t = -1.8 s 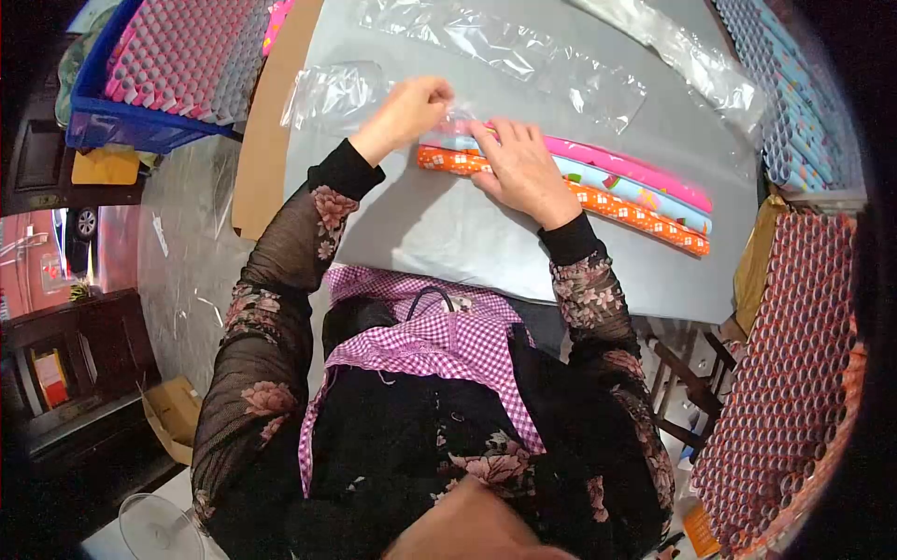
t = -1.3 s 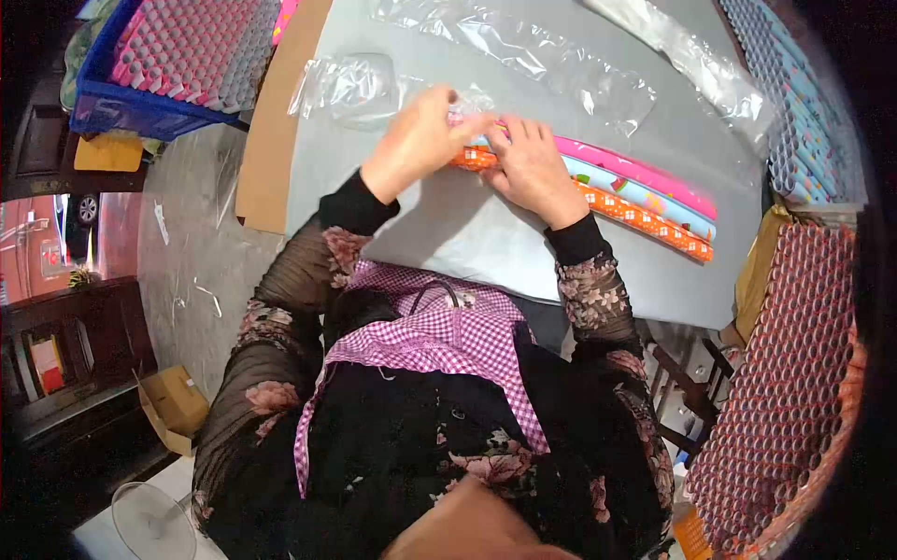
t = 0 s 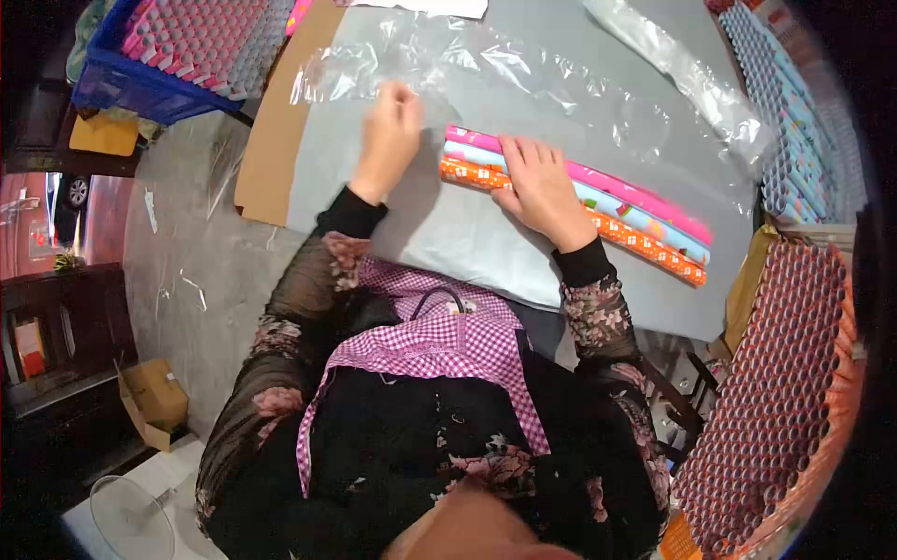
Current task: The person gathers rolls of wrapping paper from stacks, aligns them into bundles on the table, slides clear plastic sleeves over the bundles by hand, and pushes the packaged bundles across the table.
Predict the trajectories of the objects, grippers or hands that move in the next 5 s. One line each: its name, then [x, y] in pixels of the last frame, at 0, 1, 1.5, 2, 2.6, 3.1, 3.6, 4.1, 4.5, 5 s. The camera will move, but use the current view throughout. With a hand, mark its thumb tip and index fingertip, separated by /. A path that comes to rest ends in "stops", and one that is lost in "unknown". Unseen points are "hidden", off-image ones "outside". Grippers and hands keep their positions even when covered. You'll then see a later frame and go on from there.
bundle of three wrapping paper rolls (pink, blue, orange): [582, 195] [587, 208] [579, 203] [587, 207] [583, 207] [555, 211] [561, 212] stops
clear plastic sleeve: [376, 63] [414, 68] [394, 58] [152, 59] [310, 84] [348, 93] [350, 96] [381, 73] [377, 69] [383, 66]
left hand: [409, 100]/[404, 97] [466, 136]/[462, 134] [417, 100]/[411, 100] [84, 86]/[89, 89] [373, 121]/[370, 120] [427, 142]/[423, 142] [429, 145]/[428, 146] [439, 150]/[434, 154] [439, 145]/[439, 144] [409, 127]/[409, 121]
right hand: [501, 190]/[505, 138] [483, 189]/[484, 141] [485, 183]/[486, 139] [481, 191]/[483, 145] [482, 192]/[483, 148] [461, 205]/[449, 156] [465, 202]/[451, 149] [460, 194]/[454, 143] [457, 198]/[454, 153] [457, 199]/[451, 155]

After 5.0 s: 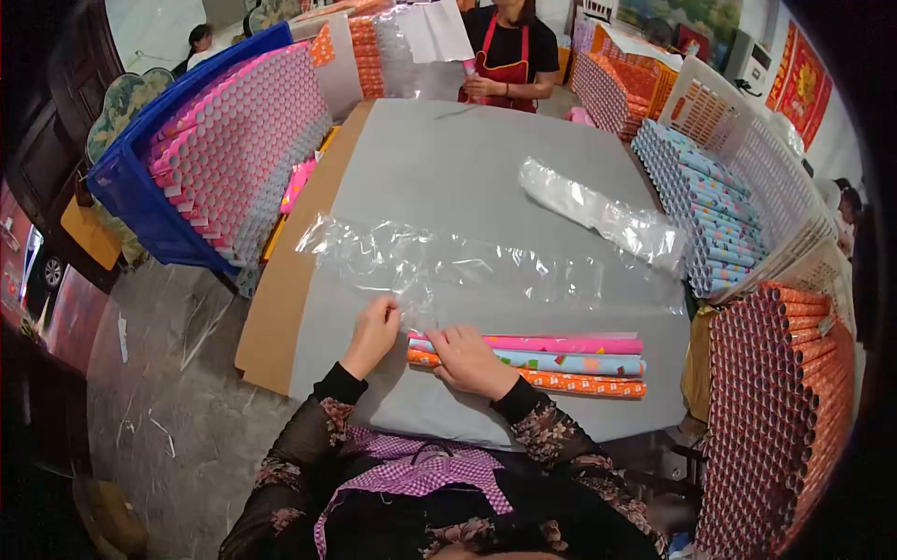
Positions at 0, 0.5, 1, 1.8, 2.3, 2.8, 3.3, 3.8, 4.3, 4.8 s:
left hand: [395, 311]/[394, 306] [401, 322]/[395, 304] [387, 327]/[382, 306] [193, 370]/[79, 72] unknown

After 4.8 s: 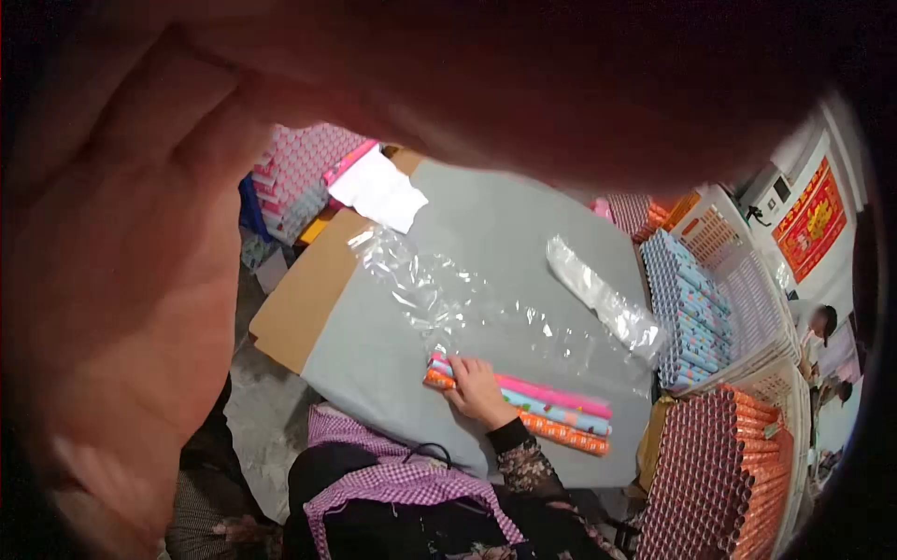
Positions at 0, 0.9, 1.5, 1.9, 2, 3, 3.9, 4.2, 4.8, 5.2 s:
clear plastic sleeve: [418, 287] [438, 283] [442, 292] [444, 293] [436, 300] [431, 304] [412, 307] [387, 316] [387, 315] [379, 319]
left hand: [403, 407]/[449, 79] [448, 313]/[444, 282] [436, 345]/[429, 344] [426, 331]/[418, 329] [426, 336]/[416, 334] [424, 348]/[417, 348] [436, 373]/[430, 372] [440, 381]/[433, 380] [435, 385]/[440, 350] [433, 378]/[442, 357]
right hand: [447, 391]/[452, 358] [453, 390]/[458, 359] [456, 388]/[461, 359] [455, 389]/[457, 359] [454, 389]/[457, 359] [458, 388]/[462, 356] [461, 376]/[465, 350] [452, 378]/[460, 347] [447, 384]/[452, 353] [448, 386]/[451, 358]

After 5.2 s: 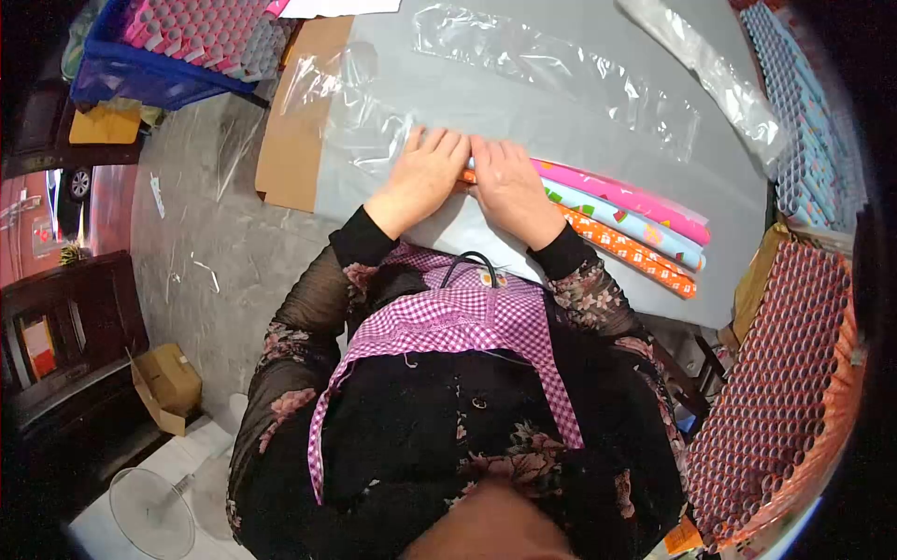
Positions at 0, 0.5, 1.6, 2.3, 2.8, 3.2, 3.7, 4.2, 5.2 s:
bundle of three wrapping paper rolls (pink, blue, orange): [575, 200] [568, 202] [563, 200] [521, 176] [505, 170] [501, 168] [437, 129] [460, 155] [453, 138]
clear plastic sleeve: [360, 119] [359, 118] [361, 120] [361, 110] [366, 112] [405, 129] [400, 116] [419, 131] [453, 137]
left hand: [459, 172]/[464, 142] [454, 178]/[465, 146] [471, 179]/[460, 174] [477, 170]/[472, 169] [472, 167]/[465, 170] [528, 201]/[521, 201] [540, 213]/[530, 214] [534, 228]/[525, 229] [574, 277]/[578, 266]
right hand: [481, 180]/[475, 142] [523, 226]/[529, 155] [530, 212]/[536, 170] [480, 162]/[479, 136] [600, 266]/[625, 198] [601, 259]/[626, 210] [540, 203]/[555, 160] [568, 271]/[596, 216] [620, 248]/[575, 240]

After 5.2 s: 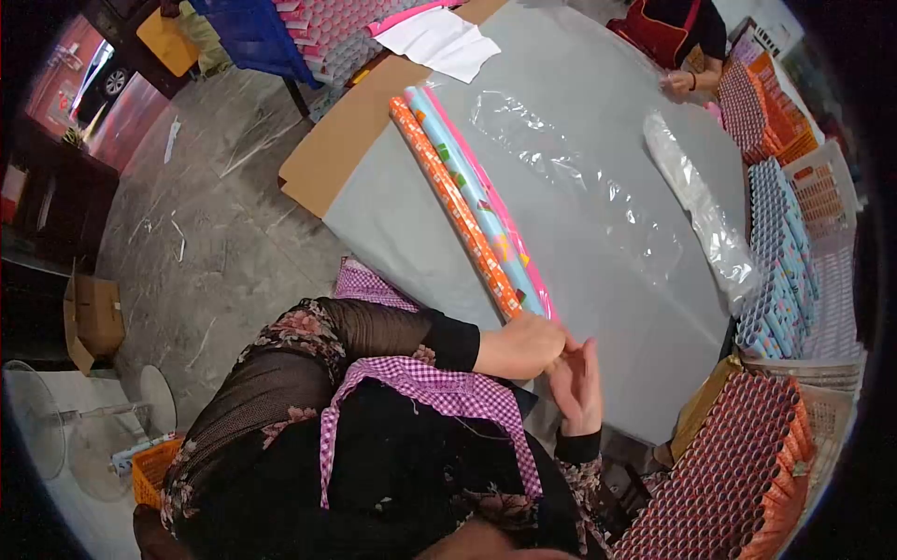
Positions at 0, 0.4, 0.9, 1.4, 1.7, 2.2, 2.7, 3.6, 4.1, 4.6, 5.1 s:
bundle of three wrapping paper rolls (pink, blue, orange): [479, 203] [477, 203] [485, 206] [490, 215] [490, 205] [483, 205] [483, 206] [500, 225] [499, 221] [485, 212] [474, 203]
clear plastic sleeve: [479, 203] [482, 211] [490, 216] [497, 229] [497, 218] [489, 215] [491, 214] [507, 235] [507, 232] [493, 220] [483, 211]
left hand: [543, 357]/[548, 349] [554, 382]/[556, 382] [548, 395]/[550, 386] [507, 321]/[558, 280] [489, 294]/[550, 250] [503, 296]/[543, 247] [504, 290]/[543, 248] [510, 283]/[554, 240] [495, 275]/[542, 221] [475, 258]/[512, 200] [479, 242]/[505, 189]
right hand: [592, 338]/[552, 324] [595, 338]/[550, 326] [587, 348]/[554, 329] [585, 352]/[574, 325] [590, 344]/[580, 323] [598, 330]/[588, 318] [596, 317]/[588, 307] [562, 329]/[565, 324] [570, 328]/[566, 330] [581, 317]/[577, 314] [588, 298]/[581, 309]

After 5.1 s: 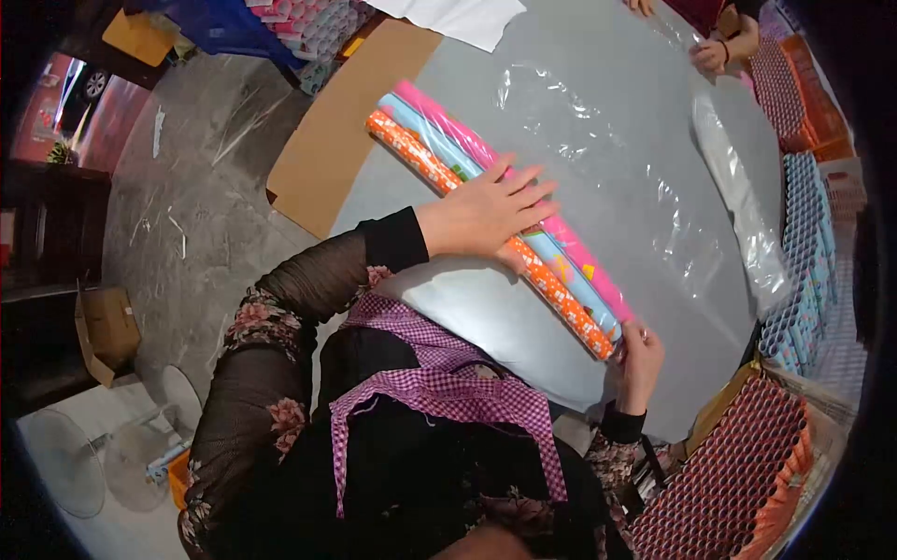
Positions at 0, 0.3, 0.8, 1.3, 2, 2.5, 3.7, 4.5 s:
bundle of three wrapping paper rolls (pink, blue, orange): [510, 213] [514, 228] [510, 264] [501, 263] [493, 257] [497, 258] [503, 256] [495, 237]
clear plastic sleeve: [521, 223] [523, 238] [518, 273] [510, 271] [502, 265] [507, 267] [513, 265] [505, 247]
left hand: [520, 270]/[551, 206] [518, 277]/[548, 208] [504, 301]/[520, 248] [502, 301]/[522, 260] [489, 300]/[531, 260] [493, 300]/[526, 241] [495, 292]/[530, 233] [502, 301]/[530, 235]
right hand: [630, 321]/[622, 331] [627, 328]/[622, 331] [610, 340]/[604, 341] [612, 336]/[607, 347] [620, 341]/[614, 350] [597, 354]/[594, 359] [601, 369]/[603, 365] [606, 358]/[605, 369]

